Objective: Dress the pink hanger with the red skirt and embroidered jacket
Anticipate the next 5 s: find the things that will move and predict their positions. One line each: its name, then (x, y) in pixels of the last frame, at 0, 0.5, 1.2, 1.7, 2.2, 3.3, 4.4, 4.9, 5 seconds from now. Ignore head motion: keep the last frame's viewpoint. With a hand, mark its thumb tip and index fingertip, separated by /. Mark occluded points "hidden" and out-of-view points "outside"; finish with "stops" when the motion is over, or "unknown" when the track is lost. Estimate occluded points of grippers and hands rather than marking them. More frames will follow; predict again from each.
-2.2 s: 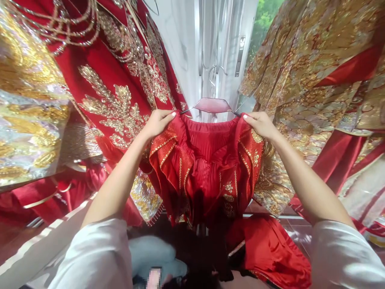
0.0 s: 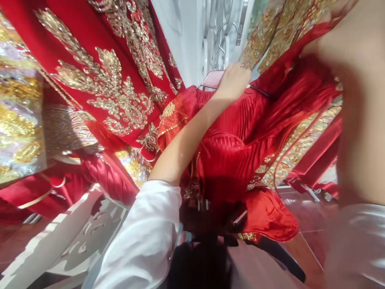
red pleated skirt: (235, 140) (218, 144) (221, 143) (218, 146) (216, 144) (214, 142) (217, 141) stops
left hand: (248, 82)/(245, 88) (214, 88)/(217, 76) (184, 98)/(173, 106) (183, 98)/(176, 106) (186, 94)/(185, 98) (205, 169)/(206, 169) (206, 180)/(209, 180) stops
right hand: (287, 57)/(305, 55) (251, 115)/(250, 115) unknown

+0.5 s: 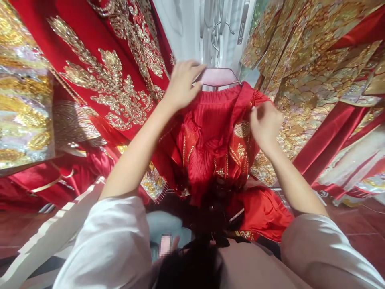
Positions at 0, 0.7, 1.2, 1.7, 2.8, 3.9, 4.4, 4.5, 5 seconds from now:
left hand: (207, 84)/(212, 73) (180, 94)/(170, 102) (179, 95)/(173, 102) (182, 90)/(181, 94) (202, 166)/(203, 165) (204, 176)/(206, 176) (203, 177)/(206, 176) (204, 177)/(205, 176) (206, 171)/(202, 169)

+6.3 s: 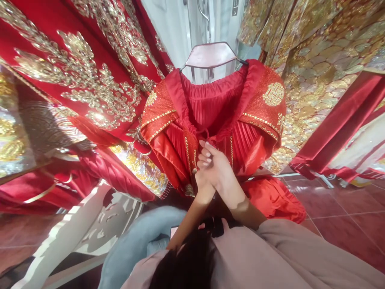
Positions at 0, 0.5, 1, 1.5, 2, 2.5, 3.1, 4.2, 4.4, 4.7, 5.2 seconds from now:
red pleated skirt: (211, 128) (210, 127) (214, 123) (213, 131) (213, 132) (211, 132) (211, 134) (214, 134) (214, 134) (213, 134) (215, 144)
left hand: (211, 168)/(214, 173) (207, 162)/(209, 163) (204, 161)/(204, 165) (198, 154)/(199, 159) (194, 146)/(214, 147) (209, 141)/(222, 143) (202, 146)/(204, 156) (204, 143)/(201, 149) (202, 145)/(201, 152) (205, 146)/(202, 150) (189, 123)/(176, 121)
right hand: (204, 143)/(201, 142) (202, 135)/(201, 135) (204, 133)/(201, 134) (203, 161)/(206, 172) (201, 169)/(210, 179) (206, 164)/(209, 176) (204, 145)/(204, 138) (201, 150)/(201, 150) (204, 147)/(205, 143) (207, 144)/(209, 136) (239, 116)/(236, 128)

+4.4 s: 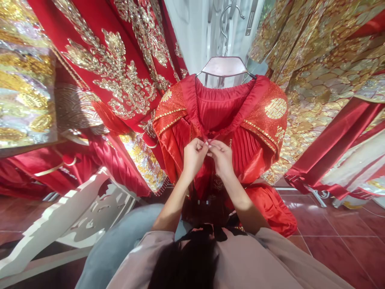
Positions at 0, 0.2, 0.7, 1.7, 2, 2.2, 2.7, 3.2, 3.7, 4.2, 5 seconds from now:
red pleated skirt: (219, 135) (218, 135) (219, 143) (220, 142) (219, 142) stops
left hand: (207, 144)/(205, 151) (209, 145)/(207, 149) (200, 121)/(188, 118) (187, 121)/(184, 121) (183, 117)/(180, 124) (183, 114)/(182, 116) (202, 101)/(202, 105) (216, 118)/(215, 121) (203, 114)/(204, 115) (206, 106)/(201, 110) (196, 93)/(196, 71)
right hand: (209, 146)/(210, 143) (212, 143)/(214, 137) (245, 120)/(240, 131) (232, 110)/(236, 119) (232, 115)/(235, 119) (230, 114)/(234, 120) (221, 114)/(216, 115) (219, 118)/(212, 115) (232, 112)/(233, 114) (230, 105)/(235, 109) (279, 95)/(279, 87)

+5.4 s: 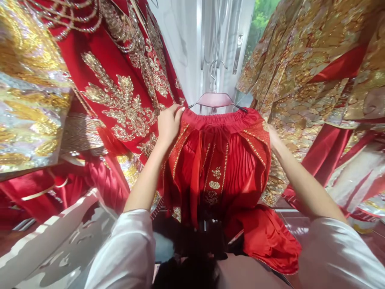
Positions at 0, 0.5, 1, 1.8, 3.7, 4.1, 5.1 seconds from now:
red pleated skirt: (214, 165) (213, 158) (211, 146) (208, 143) (208, 143) (223, 159) (216, 160)
red gold-embroidered jacket: (268, 239) (268, 239) (268, 239) (253, 229) (142, 225) (75, 170) (148, 168)
left hand: (182, 108)/(182, 108) (184, 101)/(178, 112) (194, 153)/(183, 137) (239, 216)/(245, 202) (161, 199)/(153, 187) (86, 178)/(56, 151) (179, 116)/(175, 115)
right hand: (259, 117)/(259, 126) (254, 102)/(253, 113) (264, 164)/(263, 155) (262, 216)/(265, 222) (149, 181)/(142, 180) (178, 117)/(176, 117) (178, 111)/(170, 104)

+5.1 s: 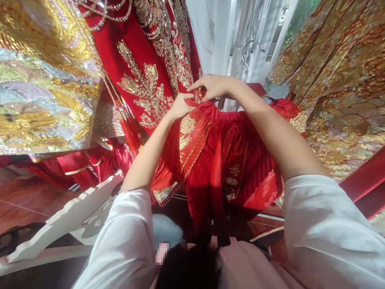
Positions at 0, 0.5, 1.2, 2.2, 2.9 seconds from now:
pink hanger: (254, 90) (254, 90) (233, 94) (246, 91) (253, 92)
red pleated skirt: (235, 161) (236, 160) (242, 152) (237, 156) (237, 161)
red gold-embroidered jacket: (165, 161) (183, 133) (192, 162) (195, 162) (199, 166)
left hand: (200, 109)/(196, 108) (213, 135)/(207, 112) (206, 101)/(202, 101) (227, 100)/(220, 105) (246, 100)/(249, 89)
right hand: (199, 104)/(192, 96) (201, 84)/(198, 81) (226, 78)/(220, 74) (251, 106)/(250, 101) (277, 86)/(274, 83)

